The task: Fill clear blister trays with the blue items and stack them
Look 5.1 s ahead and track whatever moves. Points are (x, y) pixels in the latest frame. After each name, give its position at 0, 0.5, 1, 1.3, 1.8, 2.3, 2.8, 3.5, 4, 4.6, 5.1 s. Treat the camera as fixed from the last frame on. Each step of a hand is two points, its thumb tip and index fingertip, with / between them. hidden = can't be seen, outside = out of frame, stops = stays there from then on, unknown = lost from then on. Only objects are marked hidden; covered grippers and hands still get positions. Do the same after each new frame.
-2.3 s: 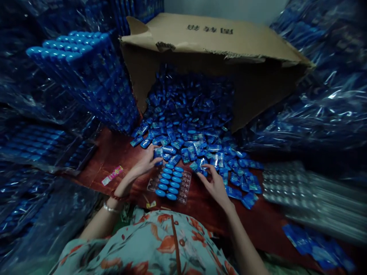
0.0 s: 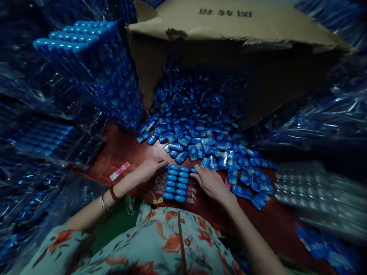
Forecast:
small blue bottle: hidden (175, 143) (149, 156) (153, 175) (164, 173) stops
small blue bottle: hidden (178, 159) (188, 171) (195, 179) (190, 179) stops
small blue bottle: hidden hidden (160, 147) (160, 147) (160, 147) (161, 147) (141, 167) (158, 177) stops
small blue bottle: hidden hidden hidden hidden hidden (205, 165) (208, 187) (191, 185) stops
small blue bottle: hidden hidden hidden hidden hidden hidden hidden hidden hidden (174, 149) (138, 176)
small blue bottle: hidden hidden hidden hidden hidden hidden hidden hidden hidden (188, 143) (207, 189)
left hand: (163, 172)/(168, 167) (174, 152)/(181, 147) (148, 159)/(147, 156) (152, 177)/(152, 173) (162, 178)/(168, 174) (163, 151)/(164, 145) (141, 167)/(141, 160) (155, 181)/(165, 173) (157, 183)/(165, 177) (176, 143)/(178, 133) (138, 176)/(133, 169)
right hand: (194, 172)/(194, 170) (184, 155)/(176, 154) unknown

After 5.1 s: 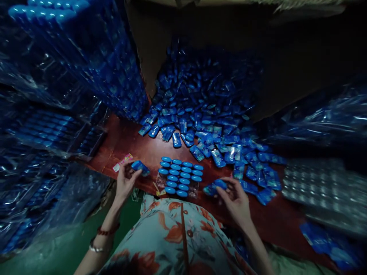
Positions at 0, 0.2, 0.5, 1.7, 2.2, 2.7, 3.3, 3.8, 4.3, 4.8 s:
clear blister tray of blue bottles: (179, 178) (179, 178) (179, 178) (179, 178) (179, 178) (179, 178) (178, 172) (179, 153) stops
small blue bottle: (166, 160) (166, 160) (166, 160) (166, 160) (166, 160) (166, 160) (166, 160) (167, 138) stops
small blue bottle: (198, 167) (198, 167) (198, 167) (198, 167) (198, 167) (198, 167) (198, 167) (197, 144) stops
small blue bottle: (165, 165) (165, 165) (165, 165) (165, 165) (165, 165) (165, 165) (165, 165) (166, 142) stops
small blue bottle: (197, 173) (197, 173) (197, 173) (197, 173) (197, 173) (197, 173) (197, 173) (196, 149) stops
small blue bottle: (163, 171) (163, 171) (163, 171) (163, 171) (163, 171) (163, 171) (163, 171) (164, 147) stops
small blue bottle: (197, 179) (197, 179) (197, 179) (197, 179) (197, 179) (197, 179) (197, 179) (195, 154) stops
small blue bottle: (140, 168) (154, 178) (160, 173) (162, 173) (162, 173) (162, 173) (162, 173) (164, 152) stops
small blue bottle: (215, 187) (198, 187) (196, 188) (197, 187) (197, 187) (197, 187) (197, 187) (194, 159) stops
small blue bottle: hidden hidden hidden (168, 143) (169, 143) (158, 154) (143, 169) (161, 157) stops
small blue bottle: hidden hidden hidden (196, 153) (215, 162) (201, 194) (194, 183) (192, 165) stops
left hand: (141, 169)/(135, 162) (153, 181)/(152, 174) (153, 178)/(161, 170) (169, 143)/(172, 140) (168, 145)/(173, 139) unknown
right hand: (217, 185)/(218, 178) (204, 193)/(199, 186) (203, 191)/(192, 185) (200, 154)/(196, 149) (210, 164)/(212, 156) (204, 198)/(200, 190) (202, 187)/(191, 181) (201, 170)/(190, 163) (199, 167)/(189, 161) (195, 166)/(188, 157)

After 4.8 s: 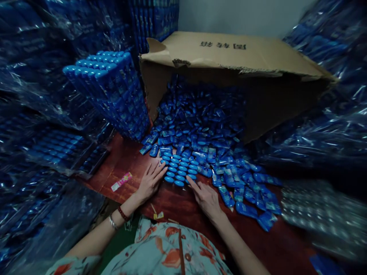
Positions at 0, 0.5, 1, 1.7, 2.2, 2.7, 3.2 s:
small blue bottle: (154, 150) (152, 152) (142, 174) (149, 184) (159, 183) stops
small blue bottle: hidden (205, 171) (204, 201) (192, 190) (190, 188) stops
left hand: (159, 177)/(168, 168) (156, 152)/(152, 148) (142, 176)/(141, 172) (152, 187)/(151, 180) (156, 184)/(160, 180) (152, 182)/(160, 178) (158, 184)/(155, 178)
right hand: (194, 186)/(186, 176) (207, 172)/(209, 168) (205, 203)/(205, 197) (196, 194)/(190, 186) (199, 193)/(189, 191) (194, 195)/(185, 189) (194, 191)/(187, 184)

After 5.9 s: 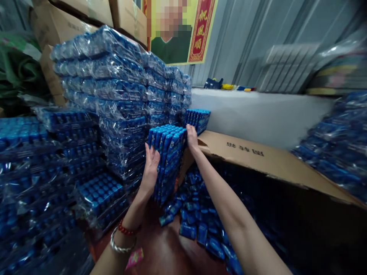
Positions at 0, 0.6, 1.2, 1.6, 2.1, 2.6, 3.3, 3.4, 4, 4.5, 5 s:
clear blister tray of blue bottles: (167, 136) (163, 126) stops
left hand: (156, 152)/(146, 142) (178, 225)/(176, 213) (221, 253)/(219, 235) outside/(240, 261) outside outside outside outside outside outside outside
right hand: (189, 122)/(185, 123) (200, 237)/(198, 222) unknown

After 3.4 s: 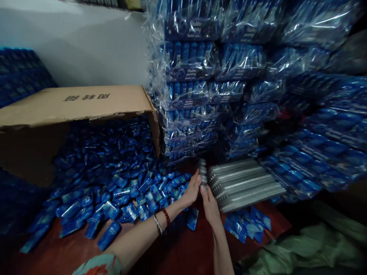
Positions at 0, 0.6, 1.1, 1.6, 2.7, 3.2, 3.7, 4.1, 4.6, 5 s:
clear blister tray: (202, 173) (197, 174) (144, 202) (120, 269) outside stops
stack of nested clear trays: (204, 173) (202, 174) (204, 183) stops
small blue bottle: hidden hidden hidden (105, 236) (105, 255) (113, 257) (116, 247) (107, 253) (104, 255) (97, 252)
small blue bottle: hidden hidden hidden hidden (104, 258) (95, 261) (96, 252) stops
small blue bottle: hidden hidden hidden hidden hidden hidden (132, 217) (128, 223) (138, 224) (126, 221)
left hand: (201, 176)/(200, 170) (198, 181)/(199, 183) (136, 221)/(145, 216) outside (102, 265)/(105, 253) (100, 274)/(112, 261) (103, 257)/(114, 246) (99, 260)/(108, 251) (102, 258)/(105, 255) (90, 259)/(101, 249)
right hand: (203, 187)/(202, 181) (202, 187)/(204, 183) (203, 196)/(221, 188) (157, 207)/(162, 194) (140, 253)/(129, 244) (128, 255)/(123, 248) (129, 220)/(131, 215) (131, 217)/(132, 214) (139, 222)/(143, 227) (132, 218)/(126, 215)

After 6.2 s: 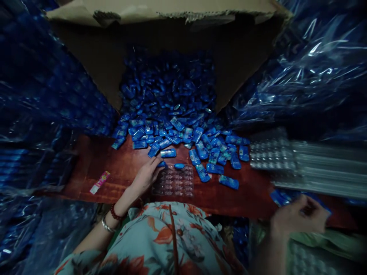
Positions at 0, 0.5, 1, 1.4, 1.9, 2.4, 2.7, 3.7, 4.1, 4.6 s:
small blue bottle: (162, 164) (168, 165) (168, 170) (165, 172) (165, 172) (165, 172) (165, 172) (165, 172) (169, 160) (168, 161)
small blue bottle: hidden (154, 151) (154, 151) (149, 151) (142, 166) (163, 182) (166, 181) (167, 167) stops
small blue bottle: (168, 154) (168, 154) (168, 154) (167, 154) (199, 172) (180, 181) (177, 182) (178, 168) stops
small blue bottle: hidden hidden hidden hidden hidden hidden (162, 144) (162, 144) (163, 141) (157, 172)
small blue bottle: hidden hidden hidden hidden hidden hidden (193, 158) (194, 155) (199, 155) (176, 176)
left hand: (162, 166)/(166, 160) (165, 167)/(170, 162) (165, 173)/(172, 168) (157, 153)/(153, 144) (150, 170)/(146, 162) (158, 188)/(166, 180) (160, 190)/(169, 183) (159, 149)/(159, 149) (161, 144)/(164, 140) (155, 175)/(157, 170)
right hand: (288, 187)/(282, 183) (180, 169)/(174, 163) (177, 173)/(173, 166) (170, 156)/(168, 149) (199, 176)/(198, 169) (187, 186)/(177, 180) (184, 186)/(175, 183) (193, 160)/(193, 153) (199, 161)/(197, 152) (185, 181)/(177, 175)

